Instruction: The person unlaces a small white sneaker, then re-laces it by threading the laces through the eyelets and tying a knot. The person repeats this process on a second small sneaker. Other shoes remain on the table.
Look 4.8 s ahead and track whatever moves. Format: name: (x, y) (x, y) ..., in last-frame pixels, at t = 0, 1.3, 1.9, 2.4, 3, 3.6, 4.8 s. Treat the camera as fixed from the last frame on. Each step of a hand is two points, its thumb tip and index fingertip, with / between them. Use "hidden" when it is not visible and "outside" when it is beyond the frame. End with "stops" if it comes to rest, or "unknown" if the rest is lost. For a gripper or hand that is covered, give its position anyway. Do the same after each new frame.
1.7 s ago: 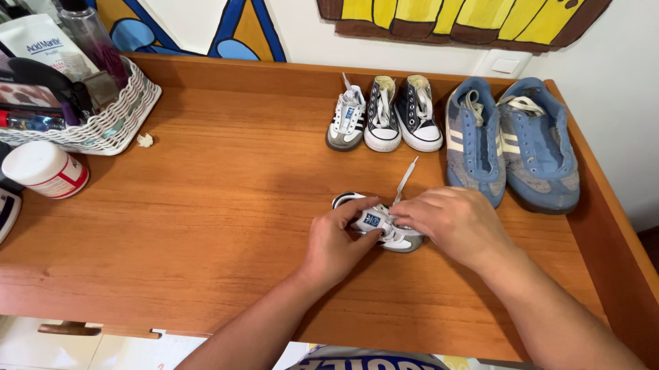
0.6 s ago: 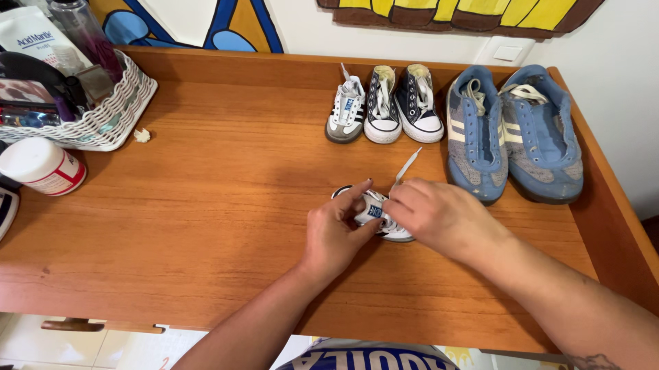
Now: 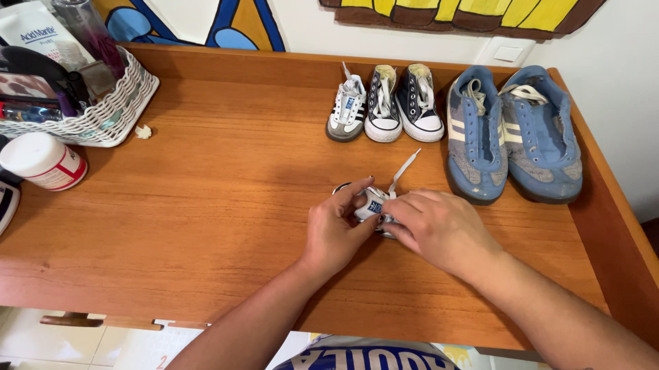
small white sneaker with black stripes: (374, 210) (374, 212) (389, 202) (388, 207) (383, 221) (377, 235) (389, 230)
white shoelace: (389, 203) (385, 206) (366, 240) (393, 213) (381, 228) (383, 236) (395, 240)
left hand: (375, 220)/(369, 182) (361, 213)/(361, 178) (378, 246)/(389, 217) (378, 226)/(383, 213) (327, 241)/(330, 232) (283, 222)/(289, 218) (387, 246)/(385, 232)
right hand: (388, 231)/(390, 210) (392, 221)/(383, 211) (376, 261)/(370, 247) (407, 200)/(403, 189) (427, 224)/(419, 220) (547, 198)/(551, 200) (405, 240)/(408, 232)

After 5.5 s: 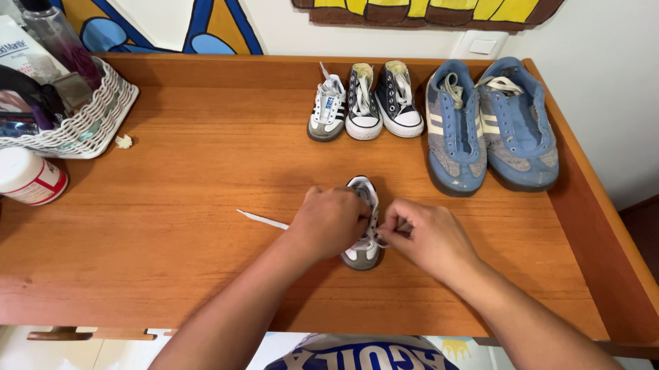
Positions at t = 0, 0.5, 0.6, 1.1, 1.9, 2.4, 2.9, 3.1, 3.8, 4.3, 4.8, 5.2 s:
white shoelace: (375, 238) (380, 246) (381, 246) (377, 239) (344, 197) (353, 215) (334, 226) (315, 220) (336, 233) (340, 236) (342, 239) (356, 220)
left hand: (362, 222)/(363, 224) (362, 229)/(366, 224) (363, 229)/(366, 224) (361, 222)/(364, 219) (278, 137)/(280, 135) (343, 211)/(333, 174) (263, 235)/(275, 215) (241, 210)/(243, 197) (337, 229)/(337, 218) (341, 235)/(339, 225) (341, 233)/(350, 203) (340, 226)/(348, 207)
right hand: (381, 233)/(393, 226) (380, 238)/(390, 225) (377, 234)/(389, 221) (376, 217)/(372, 198) (382, 216)/(376, 217) (375, 219)/(372, 217) (367, 226)/(360, 221) (366, 228)/(357, 222) (360, 231)/(355, 221) (359, 232)/(354, 221) (357, 228)/(359, 219) (378, 194)/(372, 196)

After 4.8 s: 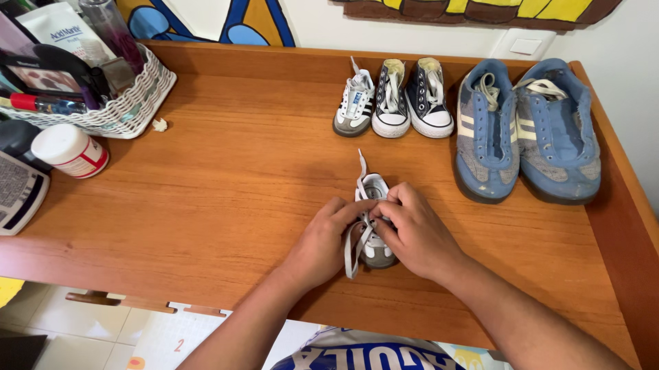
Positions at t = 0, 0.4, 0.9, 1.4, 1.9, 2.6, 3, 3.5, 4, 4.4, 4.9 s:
white shoelace: (359, 236) (374, 219) (397, 201) (411, 200) (412, 203) (378, 220) (389, 222) (393, 224) (384, 209) (371, 189) (363, 189)
left hand: (358, 230)/(369, 201) (357, 223)/(367, 205) (390, 244)/(373, 210) (388, 246)/(374, 213) (360, 200)/(379, 178) (332, 225)/(337, 214) (380, 207)/(384, 206) (386, 211)/(388, 208) (365, 172)/(365, 169) (328, 141)/(331, 140) (333, 141)/(332, 132)
right hand: (375, 226)/(378, 218) (399, 194)/(392, 196) (465, 152)/(455, 153) (524, 137)/(517, 138) (485, 158)/(476, 143) (403, 207)/(403, 195) (404, 216)/(405, 207) (397, 217)/(390, 197) (399, 212)/(399, 205) (401, 209)/(395, 209) (388, 218)/(392, 217)

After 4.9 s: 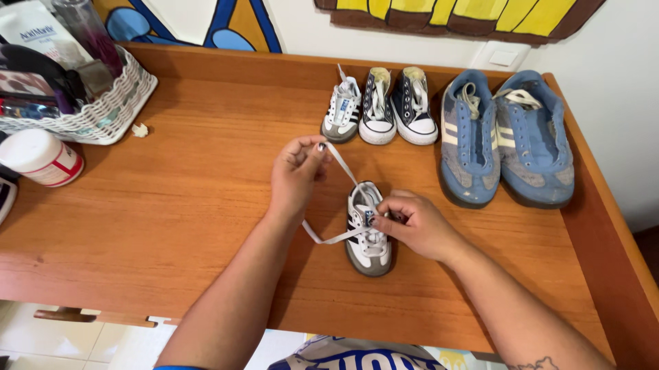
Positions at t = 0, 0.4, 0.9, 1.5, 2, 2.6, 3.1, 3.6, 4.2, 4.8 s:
white shoelace: (352, 195) (376, 213) (336, 222) (348, 233) (352, 238) (380, 209) (390, 205) (380, 217) (374, 225) (376, 229)
left hand: (323, 148)/(322, 139) (344, 244)/(348, 218) (267, 213)/(275, 198) (346, 226)/(348, 216) (350, 231)/(349, 222) (361, 249)/(363, 217) (363, 250)/(366, 210) (356, 197)/(356, 177) (365, 215)/(367, 207) (371, 221)/(374, 219)
right hand: (377, 224)/(381, 222) (406, 189)/(401, 178) (370, 227)/(373, 222) (369, 229)/(365, 221) (367, 232)/(365, 222) (417, 179)/(407, 181) (455, 166)/(445, 162) (447, 182)/(436, 180) (392, 218)/(392, 212) (391, 225)/(399, 220)

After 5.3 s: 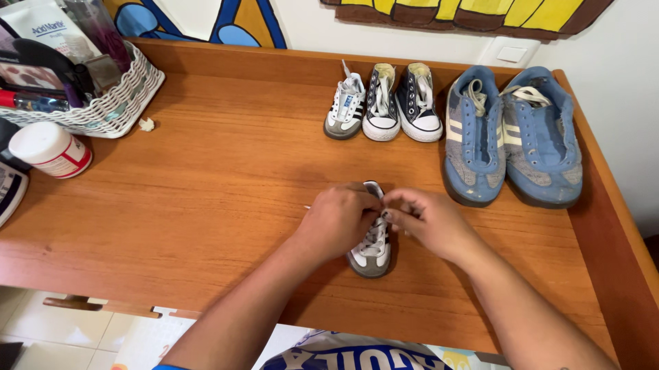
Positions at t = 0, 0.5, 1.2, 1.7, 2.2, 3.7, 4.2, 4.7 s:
white shoelace: (377, 226) (370, 216) (368, 220) (361, 223) (350, 216) (368, 222) stops
left hand: (374, 214)/(377, 212) (350, 188)/(355, 184) (352, 228)/(347, 213) (342, 237)/(336, 224) (311, 214)/(316, 207) (353, 232)/(361, 214) (357, 214)/(353, 203) (350, 216)/(360, 203)

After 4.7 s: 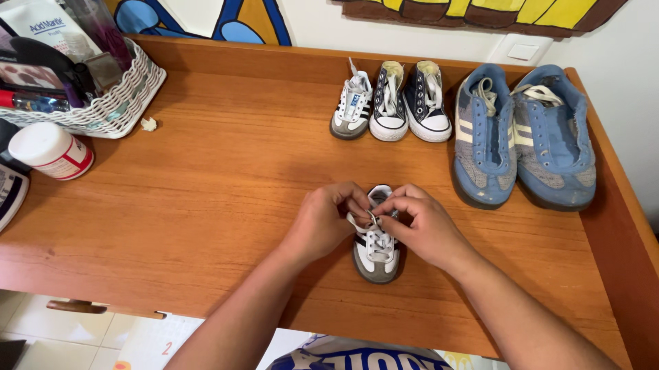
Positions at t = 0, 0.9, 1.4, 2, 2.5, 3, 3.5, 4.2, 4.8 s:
small white sneaker with black stripes: (377, 235) (376, 237) (376, 235) (375, 232) (311, 128) (310, 88) stops
small white sneaker with black stripes: (352, 107) (352, 107) (352, 107) (352, 107) (352, 107) (352, 107) (357, 96) (385, 220) (389, 227)
white shoelace: (369, 226) (371, 223) (377, 219) (388, 205) (309, 120) (312, 75) (309, 82) stops
left hand: (355, 219)/(365, 205) (360, 222)/(367, 208) (380, 253)/(367, 212) (380, 251)/(370, 208) (321, 125)/(302, 107) (318, 89)/(301, 69) (372, 100)/(359, 82) (397, 210)/(385, 193) (384, 202)/(394, 193)
right hand: (380, 224)/(376, 214) (378, 223)/(375, 214) (386, 205)/(388, 203) (435, 170)/(428, 171) (383, 211)/(376, 193) (384, 217)/(378, 197) (383, 217)/(378, 198) (393, 200)/(399, 178) (391, 216)/(389, 186)

